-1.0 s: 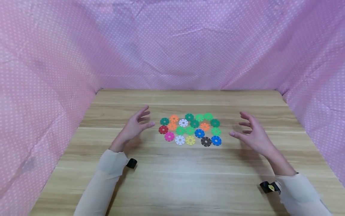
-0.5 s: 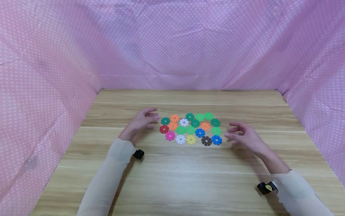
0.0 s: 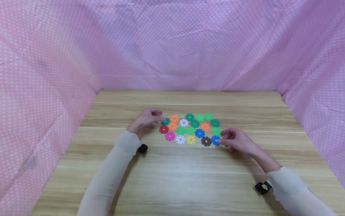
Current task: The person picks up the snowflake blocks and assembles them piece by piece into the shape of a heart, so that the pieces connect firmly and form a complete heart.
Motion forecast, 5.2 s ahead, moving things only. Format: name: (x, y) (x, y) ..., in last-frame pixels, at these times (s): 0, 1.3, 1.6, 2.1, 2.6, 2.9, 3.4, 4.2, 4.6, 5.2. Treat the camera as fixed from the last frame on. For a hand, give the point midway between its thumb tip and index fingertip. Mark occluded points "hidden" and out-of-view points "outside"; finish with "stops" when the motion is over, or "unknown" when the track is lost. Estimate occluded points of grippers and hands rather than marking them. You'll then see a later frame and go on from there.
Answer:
dark green snowflake block: (165, 121) (165, 120) (164, 119) (164, 116) (174, 112) (179, 112) (187, 112) (189, 116) stops
blue snowflake block: (216, 140) (217, 139) (217, 139) (219, 138) (215, 124) (207, 119) (199, 117) (195, 120) stops
left hand: (162, 116) (164, 120) (163, 119) (163, 116) (170, 112) (176, 112) (184, 112) (185, 116) (187, 117) (188, 117)
right hand: (220, 138) (219, 141) (219, 140) (222, 136) (217, 124) (210, 120) (201, 119) (197, 122) stops

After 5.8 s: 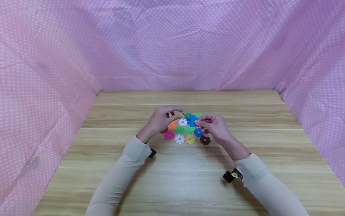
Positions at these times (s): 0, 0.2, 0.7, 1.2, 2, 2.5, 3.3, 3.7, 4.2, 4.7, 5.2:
dark green snowflake block: (186, 117) (188, 117) (192, 117) (195, 118) (195, 119) (193, 122) (187, 124) (186, 127) (188, 123) (189, 126) (188, 128)
blue snowflake block: (192, 121) (195, 121) (199, 121) (201, 122) (202, 123) (200, 124) (195, 126) (194, 127) (196, 124) stops
red snowflake block: (164, 131) (164, 131) (164, 131) (164, 129) (163, 127) (163, 121) (185, 109) (192, 112) stops
left hand: (181, 115) (175, 115) (163, 121) (162, 128) (161, 128) (159, 120) (180, 108) (188, 110) stops
right hand: (195, 123) (197, 123) (202, 123) (204, 124) (204, 124) (202, 125) (197, 126) (196, 127) (197, 125) stops

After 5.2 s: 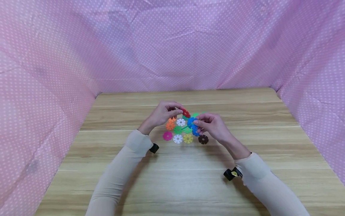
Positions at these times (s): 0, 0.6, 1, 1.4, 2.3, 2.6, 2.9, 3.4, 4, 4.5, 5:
dark green snowflake block: (185, 127) (185, 128) (184, 128) (184, 129) (182, 129) (181, 128) (180, 127) (181, 118) (182, 109) (183, 107) (179, 106)
blue snowflake block: (192, 123) (192, 123) (192, 123) (191, 124) (190, 124) (189, 125) (188, 125) (190, 120) (189, 116) (189, 114) (185, 112)
red snowflake block: (186, 113) (187, 115) (187, 116) (186, 116) (186, 117) (186, 117) (185, 117) (191, 111) (195, 108) (196, 107) (191, 106)
left hand: (182, 111) (184, 113) (184, 114) (184, 114) (184, 115) (184, 115) (182, 112) (169, 110) (180, 118) (186, 115) (182, 113)

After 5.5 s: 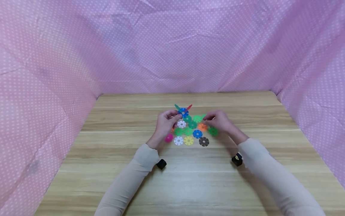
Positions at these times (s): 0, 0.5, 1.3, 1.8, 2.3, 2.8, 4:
orange snowflake block: (202, 127) (202, 127) (201, 116) (202, 103) (200, 103) stops
right hand: (203, 123) (202, 129) (204, 116) (205, 104) (203, 103) stops

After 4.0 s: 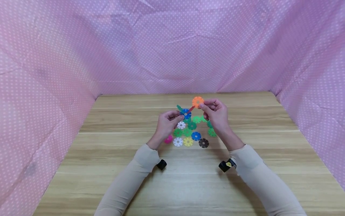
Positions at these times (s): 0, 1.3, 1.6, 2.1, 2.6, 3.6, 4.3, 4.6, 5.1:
dark green snowflake block: (180, 109) (180, 110) (179, 110) (179, 110) (178, 111) (183, 126) (183, 127) (179, 130) (177, 131)
blue snowflake block: (185, 114) (185, 116) (185, 117) (185, 116) (185, 116) (192, 126) (191, 125) (187, 126) (184, 126)
red snowflake block: (192, 109) (192, 110) (191, 111) (191, 111) (191, 111) (190, 119) (187, 119) (184, 120) (181, 121)
orange snowflake block: (198, 102) (197, 105) (196, 106) (196, 107) (194, 106) (189, 113) (185, 113) (181, 114) (179, 114)
right hand: (201, 104) (200, 107) (199, 108) (199, 109) (198, 108) (193, 111) (195, 116) (199, 131) (204, 146)

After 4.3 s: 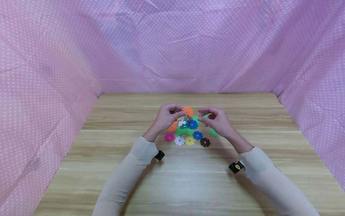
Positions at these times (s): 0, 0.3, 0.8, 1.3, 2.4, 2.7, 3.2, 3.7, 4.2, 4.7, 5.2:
brown snowflake block: (205, 142) (205, 142) (205, 143) (205, 143) (207, 122) (205, 115) (200, 112) (199, 113) (197, 114) stops
right hand: (197, 116) (201, 130) (205, 145) (207, 144) (210, 122) (208, 116) (203, 113) (201, 113) (199, 114) (198, 116) (198, 116)

